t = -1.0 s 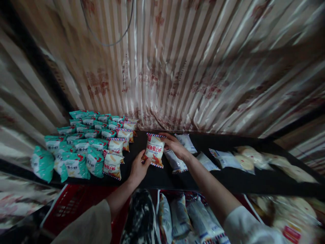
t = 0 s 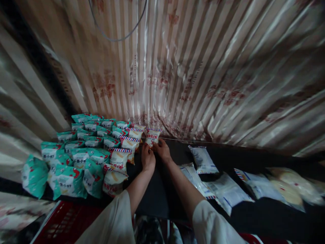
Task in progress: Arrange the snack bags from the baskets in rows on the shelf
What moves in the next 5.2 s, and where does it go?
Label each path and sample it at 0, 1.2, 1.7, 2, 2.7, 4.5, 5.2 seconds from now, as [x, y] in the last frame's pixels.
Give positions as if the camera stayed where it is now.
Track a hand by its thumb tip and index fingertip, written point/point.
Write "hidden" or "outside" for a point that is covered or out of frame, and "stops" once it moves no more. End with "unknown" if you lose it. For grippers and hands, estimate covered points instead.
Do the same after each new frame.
white snack bag with striped edges: [194, 180] [194, 180] [179, 188] [178, 189] outside [151, 142] [151, 143]
right hand: [154, 143]/[157, 139] [180, 164]/[180, 157] [179, 185]/[177, 176] [177, 183]/[176, 174] [191, 228]/[174, 217] [153, 152]/[154, 145] [154, 154]/[159, 146]

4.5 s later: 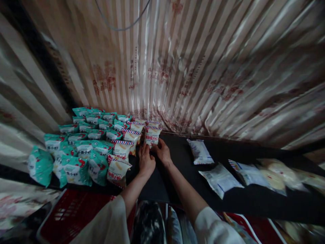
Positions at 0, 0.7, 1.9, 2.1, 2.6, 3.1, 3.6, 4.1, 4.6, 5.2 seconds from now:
white snack bag with striped edges: [221, 180] [221, 180] [203, 212] [194, 210] [171, 191] [172, 196] [165, 161] [151, 148] stops
left hand: [150, 157]/[149, 145] [149, 158]/[150, 146] [171, 202]/[173, 179] [175, 211]/[175, 185] [160, 188]/[160, 173] [165, 187]/[169, 183] [159, 188]/[167, 173] [148, 176]/[151, 163] [146, 173]/[150, 159] [149, 177]/[153, 164]
right hand: [154, 145]/[155, 138] [155, 147]/[160, 139] [199, 201]/[191, 189] [196, 195]/[186, 195] [184, 182]/[181, 184] [170, 194]/[169, 175] [166, 165]/[164, 160] [153, 152]/[153, 149] [154, 152]/[159, 145] [184, 151]/[191, 144]

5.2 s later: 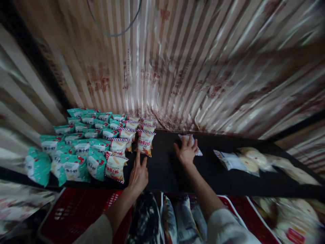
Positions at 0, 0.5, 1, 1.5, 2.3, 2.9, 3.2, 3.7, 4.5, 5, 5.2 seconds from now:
white snack bag with striped edges: [190, 144] [180, 154] [179, 200] [155, 194] [150, 158] [142, 151] [142, 151] [142, 151] [139, 149] [138, 150] [137, 153]
left hand: [145, 169]/[148, 157] [150, 179]/[153, 167] [161, 193]/[159, 170] [153, 182]/[150, 174] [141, 176]/[142, 164] [138, 173]/[139, 160] [138, 174]/[139, 160] [139, 176]/[139, 160] [137, 172]/[136, 158] [137, 174]/[136, 159] [138, 179]/[139, 164]
right hand: [175, 144]/[182, 138] [183, 165]/[185, 154] [190, 208]/[176, 190] [167, 207]/[156, 189] [150, 164]/[154, 156] [143, 158]/[146, 149] [142, 159]/[146, 151] [145, 156]/[149, 147] [142, 152]/[148, 143] [148, 152]/[150, 145] [153, 161]/[153, 154]

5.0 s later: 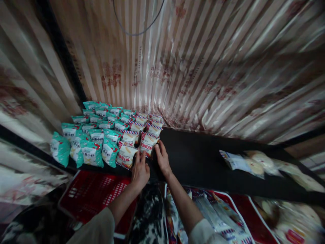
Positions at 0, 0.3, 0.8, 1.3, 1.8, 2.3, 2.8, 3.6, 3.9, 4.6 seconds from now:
white snack bag with striped edges: [171, 213] [171, 213] [172, 210] [172, 210] [185, 211] [180, 204] [165, 184] [147, 152] stops
left hand: [145, 165]/[145, 151] [147, 169]/[148, 156] [168, 210]/[174, 202] [170, 222]/[176, 214] [171, 211]/[173, 196] unknown
right hand: [157, 146]/[158, 140] [161, 154]/[161, 149] [182, 203]/[178, 195] [177, 225]/[173, 217] [205, 226]/[202, 226] [201, 229]/[200, 226] [174, 208]/[173, 192] [149, 162]/[152, 155] [148, 162]/[151, 155] [151, 161]/[151, 155]

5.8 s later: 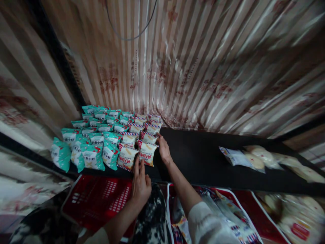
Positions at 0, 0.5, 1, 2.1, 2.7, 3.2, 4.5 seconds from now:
white snack bag with striped edges: [183, 205] [183, 205] [183, 205] [183, 205] [184, 209] [193, 213] [192, 190]
left hand: [145, 175]/[143, 158] [145, 175]/[144, 158] [145, 175]/[143, 158] [174, 215]/[177, 197] [184, 231]/[187, 211] [193, 234]/[190, 208] [190, 192]/[187, 192]

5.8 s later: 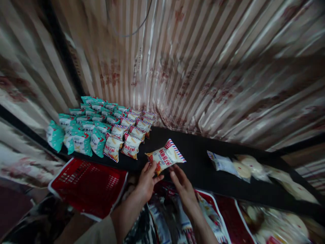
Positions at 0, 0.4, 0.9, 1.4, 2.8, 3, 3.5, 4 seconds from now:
white snack bag with striped edges: [166, 157] [175, 147] [164, 129] [158, 124] [158, 127] stops
left hand: [155, 161]/[156, 161] [166, 160]/[164, 159] [162, 144]/[158, 138] [156, 136]/[151, 131] [162, 168]/[166, 165] [169, 189]/[172, 188] [173, 208]/[176, 206] [173, 197]/[171, 190]
right hand: [172, 171]/[172, 163] [171, 154]/[171, 153] [165, 131]/[168, 131] [159, 126]/[160, 127] [175, 155]/[173, 152] [182, 188]/[180, 183] [190, 228]/[180, 211] [207, 208]/[197, 198]

